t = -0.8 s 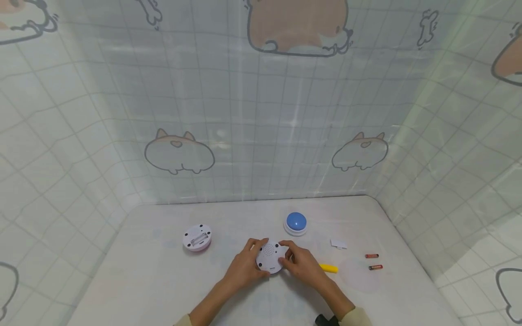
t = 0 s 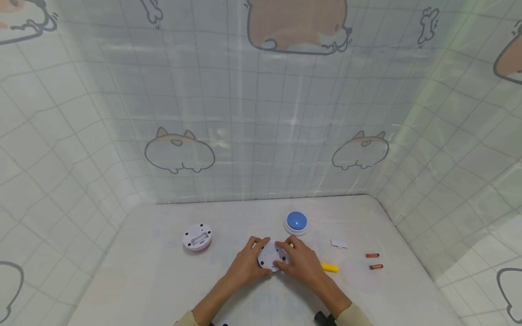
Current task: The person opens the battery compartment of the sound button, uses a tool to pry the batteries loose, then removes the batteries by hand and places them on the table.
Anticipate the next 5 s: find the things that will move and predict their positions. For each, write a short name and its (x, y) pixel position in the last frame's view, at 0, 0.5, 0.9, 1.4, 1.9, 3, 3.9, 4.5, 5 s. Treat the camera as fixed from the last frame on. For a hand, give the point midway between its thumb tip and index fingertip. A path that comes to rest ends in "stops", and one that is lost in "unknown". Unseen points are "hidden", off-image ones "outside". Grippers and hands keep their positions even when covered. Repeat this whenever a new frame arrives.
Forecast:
right hand: (267, 257) (267, 259) (265, 260) (266, 262) (267, 263) (267, 267) stops

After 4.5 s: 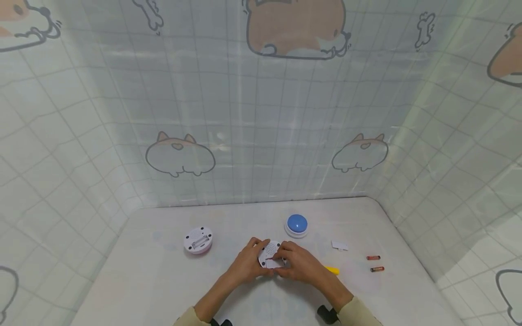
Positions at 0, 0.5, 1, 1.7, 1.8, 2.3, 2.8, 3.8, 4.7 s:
white battery cover: (273, 263) (274, 263) (282, 260) (324, 260) (330, 260) (343, 263) (344, 266) stops
yellow-handled screwdriver: (332, 270) (332, 270) (332, 270) (332, 270) (332, 270) (332, 270) (332, 270) (332, 270) (319, 265)
right hand: (265, 269) (265, 270) (276, 266) (320, 267) (325, 268) (339, 271) (340, 273) (331, 271) (315, 277)

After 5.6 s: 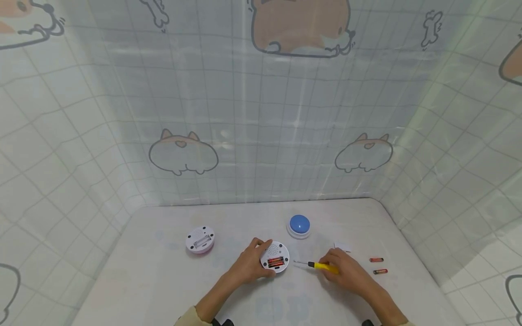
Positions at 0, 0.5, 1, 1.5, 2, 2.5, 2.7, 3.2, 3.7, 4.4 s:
yellow-handled screwdriver: (316, 265) (313, 260) (310, 255) (303, 255) (302, 257) (302, 261) (301, 260) (301, 259) (304, 256) (306, 254)
right hand: (314, 272) (308, 265) (303, 259) (295, 259) (295, 260) (294, 266) (294, 265) (292, 263) (296, 257) (300, 255)

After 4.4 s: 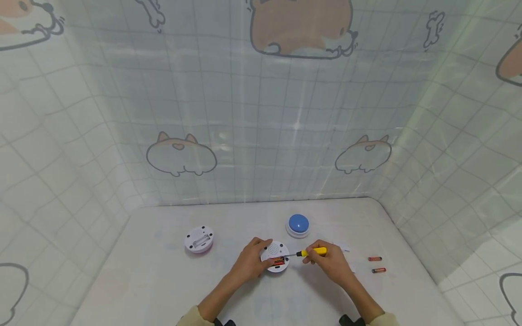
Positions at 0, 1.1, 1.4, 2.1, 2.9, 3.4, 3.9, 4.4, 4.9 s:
yellow-handled screwdriver: (306, 253) (305, 258) (304, 260) (304, 260) (296, 254) (293, 254) (298, 251) (301, 250) (302, 250)
right hand: (300, 253) (299, 258) (296, 262) (298, 262) (289, 256) (283, 257) (291, 253) (296, 250) (297, 251)

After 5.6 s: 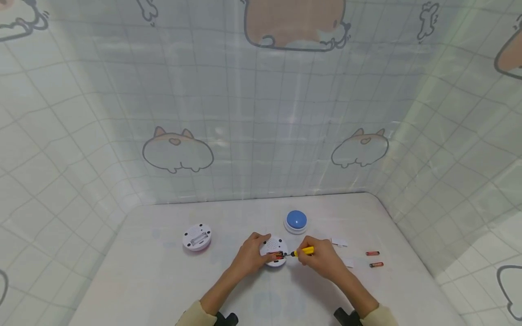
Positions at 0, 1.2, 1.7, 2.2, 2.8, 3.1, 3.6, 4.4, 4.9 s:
yellow-handled screwdriver: (300, 252) (303, 249) (300, 250) (299, 251) (302, 252) (306, 257) (307, 275) (306, 282) (307, 284)
right hand: (292, 256) (298, 250) (294, 253) (291, 253) (293, 253) (299, 260) (303, 281) (305, 291) (298, 271)

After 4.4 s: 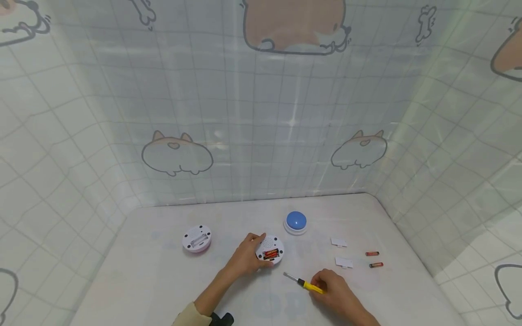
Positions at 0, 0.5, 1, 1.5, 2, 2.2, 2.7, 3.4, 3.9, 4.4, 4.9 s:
red and black battery: (271, 253) (271, 253) (271, 253) (274, 253) (282, 251) (294, 249) (333, 265) (377, 279) (384, 277) (382, 279) hidden
right hand: (305, 293) (299, 274) (277, 254) (273, 257) (280, 253) (292, 253) (333, 267) (379, 283) (384, 279) (379, 272) (328, 258)

